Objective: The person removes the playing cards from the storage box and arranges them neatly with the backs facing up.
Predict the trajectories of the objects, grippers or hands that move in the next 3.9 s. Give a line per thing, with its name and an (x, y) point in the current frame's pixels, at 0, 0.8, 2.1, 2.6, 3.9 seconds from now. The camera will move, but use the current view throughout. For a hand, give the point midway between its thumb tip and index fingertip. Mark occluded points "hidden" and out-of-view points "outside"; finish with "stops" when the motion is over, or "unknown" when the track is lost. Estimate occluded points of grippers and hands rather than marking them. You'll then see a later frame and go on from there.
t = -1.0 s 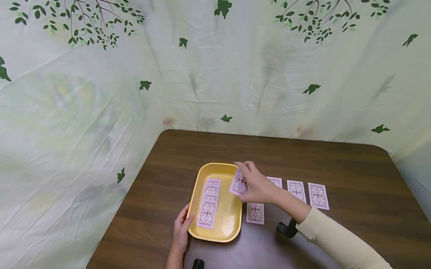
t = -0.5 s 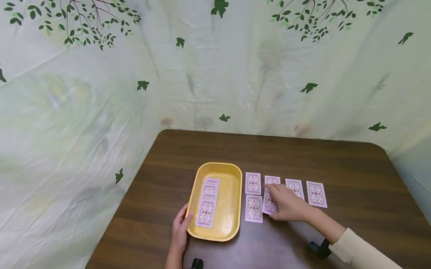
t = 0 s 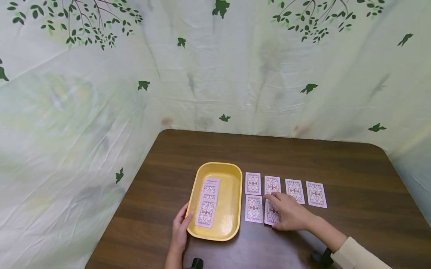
right hand: (261, 211) (261, 219) (261, 214) (261, 206) (208, 202)

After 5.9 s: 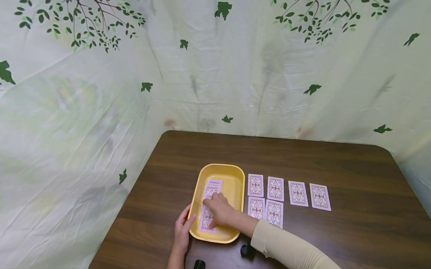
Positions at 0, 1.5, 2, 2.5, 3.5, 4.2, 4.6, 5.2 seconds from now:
pink-backed playing card: (208, 218) (207, 221) (205, 220) (205, 216) (222, 194) (256, 190) (282, 196) (296, 215)
right hand: (200, 216) (198, 213) (194, 220) (196, 216) (211, 197) (245, 192) (270, 201) (284, 218)

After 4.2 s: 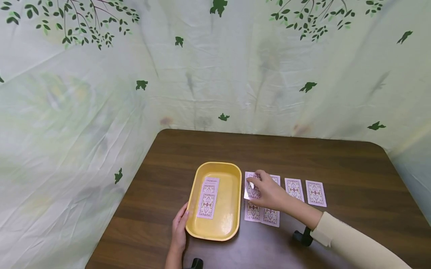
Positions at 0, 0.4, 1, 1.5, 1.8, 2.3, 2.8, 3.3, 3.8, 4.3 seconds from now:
pink-backed playing card: (253, 188) (278, 194) (292, 212) (292, 221) stops
right hand: (242, 190) (267, 199) (280, 215) (280, 225) (280, 225) (282, 222) (283, 222) (284, 207) (273, 182) (239, 182)

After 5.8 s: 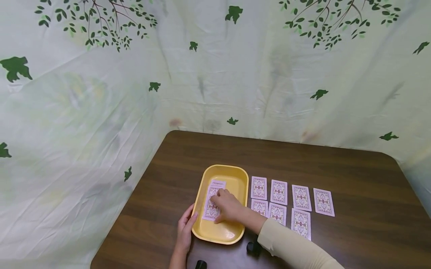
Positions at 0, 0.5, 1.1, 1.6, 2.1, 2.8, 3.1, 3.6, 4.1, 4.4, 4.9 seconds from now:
pink-backed playing card: (211, 208) (212, 208) (212, 208) (212, 208) (212, 209) (214, 204) (221, 200) (254, 188) (297, 200) (315, 211) (324, 224)
right hand: (207, 212) (205, 209) (204, 211) (204, 211) (202, 212) (202, 207) (209, 203) (240, 191) (282, 203) (299, 213) (309, 226)

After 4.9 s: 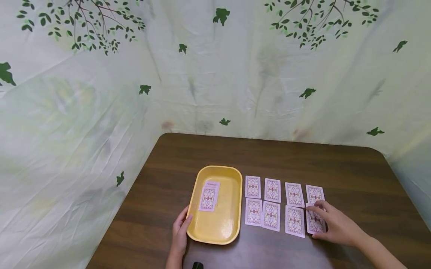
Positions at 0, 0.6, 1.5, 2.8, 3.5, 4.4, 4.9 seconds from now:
pink-backed playing card: (316, 219) (318, 229) (319, 223) stops
right hand: (302, 222) (304, 233) (306, 227) (224, 181) (198, 198) (199, 204) (198, 205)

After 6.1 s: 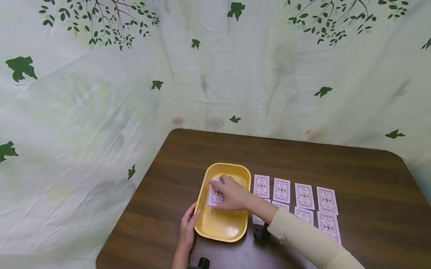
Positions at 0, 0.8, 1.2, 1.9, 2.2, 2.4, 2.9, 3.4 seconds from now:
pink-backed playing card: (216, 194) (263, 191) (270, 215) (263, 243) stops
right hand: (206, 196) (251, 194) (258, 217) (250, 246) (250, 248) (250, 247) (249, 246) (251, 230)

